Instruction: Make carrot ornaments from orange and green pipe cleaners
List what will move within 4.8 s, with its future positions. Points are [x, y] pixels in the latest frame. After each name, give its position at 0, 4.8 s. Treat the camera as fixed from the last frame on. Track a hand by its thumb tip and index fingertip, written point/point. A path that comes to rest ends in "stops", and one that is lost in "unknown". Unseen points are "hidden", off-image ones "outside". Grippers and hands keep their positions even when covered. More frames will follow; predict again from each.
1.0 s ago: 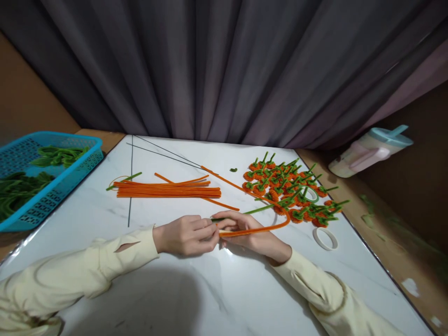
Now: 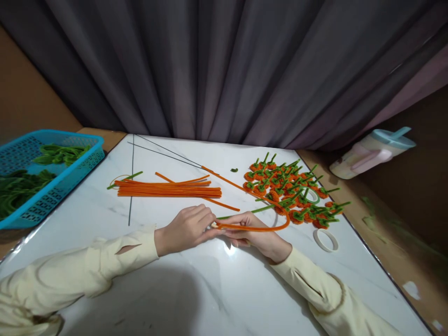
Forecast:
thin wooden stick: [234, 227] [244, 233]
left hand: [222, 231]/[211, 226] [221, 240]/[213, 237]

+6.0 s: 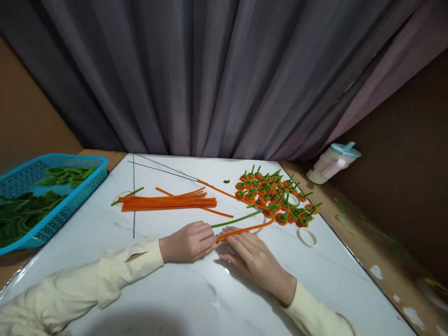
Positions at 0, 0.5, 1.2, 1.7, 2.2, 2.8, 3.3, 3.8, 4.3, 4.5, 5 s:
long orange pipe cleaner: [273, 218] [271, 221] [272, 218] [271, 219] [273, 220] [272, 219] [273, 219] [270, 217] [271, 219] [271, 220] [285, 226]
thin wooden stick: [237, 241] [246, 255] [245, 245] hidden hidden hidden hidden hidden hidden hidden [249, 263]
left hand: [215, 246]/[212, 247] [214, 263]/[218, 258] [216, 243]/[216, 243] [216, 242]/[215, 243] [221, 235]/[220, 245] [218, 234]/[217, 247] [218, 235]/[214, 249] [218, 246]/[219, 253] [218, 251]/[218, 259] [220, 245]/[216, 257] [227, 240]/[215, 256]
right hand: [226, 255]/[222, 237] [222, 260]/[219, 253] [220, 247]/[217, 234] [220, 249]/[222, 250] [225, 243]/[223, 239] [228, 224]/[224, 224] [225, 236]/[223, 225] [224, 240]/[219, 236] [229, 258]/[220, 240] [228, 256]/[220, 238] [222, 251]/[217, 231]

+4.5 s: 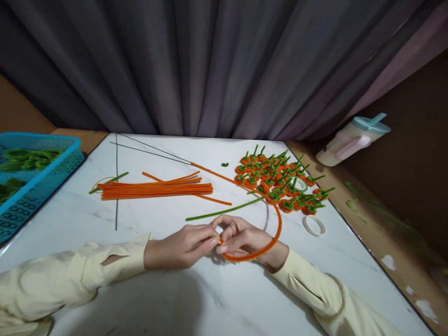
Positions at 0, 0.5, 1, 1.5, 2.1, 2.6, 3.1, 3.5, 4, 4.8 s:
long orange pipe cleaner: [278, 210] [295, 217] [296, 216] [318, 220] [348, 214] [309, 190] [311, 189] [347, 249] [400, 316] [343, 183]
thin wooden stick: hidden [249, 259] [247, 259] [244, 245] [245, 243] [254, 254] [246, 234] [242, 206] [244, 220] [247, 249]
left hand: [215, 239]/[210, 252] [223, 232]/[209, 250] [222, 233]/[209, 247] [218, 218]/[209, 236] [217, 220]/[206, 238] [215, 229]/[202, 244] [211, 211]/[206, 227] [207, 204]/[200, 221] [213, 222]/[208, 235] [214, 240]/[211, 243]
right hand: [223, 253]/[215, 230] [216, 247]/[212, 222] [216, 244]/[213, 217] [224, 225]/[218, 206] [230, 227]/[225, 234] [228, 210]/[228, 207] [227, 211]/[227, 208] [221, 230]/[217, 232] [222, 239]/[215, 237] [221, 221]/[227, 217]

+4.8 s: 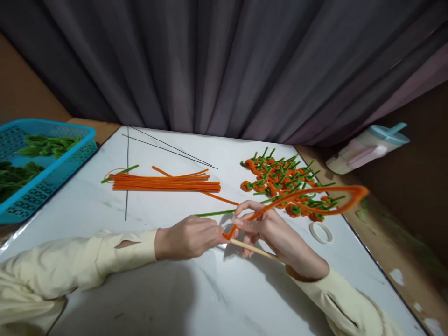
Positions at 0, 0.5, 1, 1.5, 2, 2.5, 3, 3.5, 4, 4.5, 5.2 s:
long orange pipe cleaner: [364, 191] [398, 258] [313, 299] [311, 303] [331, 322] [421, 327] [357, 332] [341, 330] [349, 332] [352, 333] [357, 335]
thin wooden stick: [255, 250] [242, 236] hidden hidden hidden hidden hidden hidden [236, 228] hidden hidden
left hand: [223, 238]/[219, 241] [221, 225]/[224, 228] [227, 215]/[232, 225] [226, 218]/[224, 219] [225, 213]/[223, 219] [222, 215]/[222, 221] [223, 218]/[224, 219] [216, 223]/[222, 225] [216, 220]/[221, 223] [223, 224]/[217, 226] [219, 220]/[223, 221]
right hand: [232, 220]/[236, 217] [231, 217]/[236, 214] [248, 234]/[240, 215] [244, 235]/[237, 217] [238, 224]/[232, 220] [240, 219]/[227, 210] [230, 222]/[226, 227] [224, 227]/[223, 230] [226, 230]/[221, 223] [225, 228]/[223, 232] [228, 222]/[224, 229]

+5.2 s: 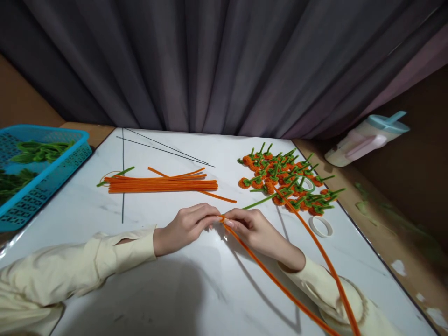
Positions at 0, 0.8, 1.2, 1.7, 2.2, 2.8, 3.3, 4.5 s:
long orange pipe cleaner: [356, 330] outside outside outside outside outside outside outside
thin wooden stick: hidden hidden hidden hidden hidden [249, 225] [241, 222] [233, 227]
left hand: [216, 218]/[220, 220] [209, 220]/[221, 222] [210, 217]/[220, 219] [217, 215]/[217, 216] [220, 215]/[218, 215] [221, 215]/[217, 221] [219, 215]/[227, 209] [224, 229]/[222, 234]
right hand: [225, 220]/[221, 227] [223, 221]/[219, 228] [225, 220]/[219, 228] [228, 221]/[221, 227] [237, 229]/[226, 229] [241, 234]/[226, 228] [230, 220]/[231, 216] [235, 235]/[223, 214]

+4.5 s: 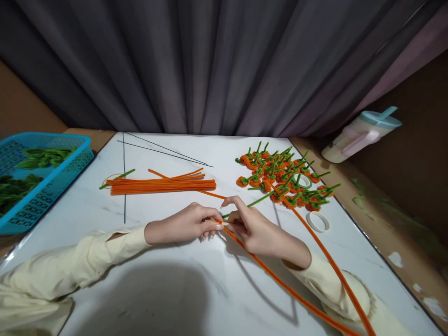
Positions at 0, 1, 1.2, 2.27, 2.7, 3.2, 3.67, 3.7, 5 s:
long orange pipe cleaner: [370, 331] [361, 330] [359, 335] [369, 311] [369, 293] [364, 254] [333, 213] [326, 207] [205, 146]
thin wooden stick: [231, 224] hidden hidden hidden hidden hidden [233, 272] [232, 273] [209, 239]
left hand: [223, 226]/[221, 231] [220, 236]/[211, 243] [219, 235]/[208, 243] [212, 242]/[210, 247] [214, 251]/[207, 255] [207, 253]/[211, 257] [204, 268]/[213, 263] [204, 268]/[213, 263] [190, 229]/[186, 240]
right hand: [233, 232]/[221, 211] [234, 242]/[216, 221] [229, 238]/[216, 221] [222, 241]/[217, 246] [219, 242]/[214, 246] [212, 250]/[216, 258] [205, 269]/[216, 271] [205, 270]/[216, 273] [188, 225]/[195, 235]

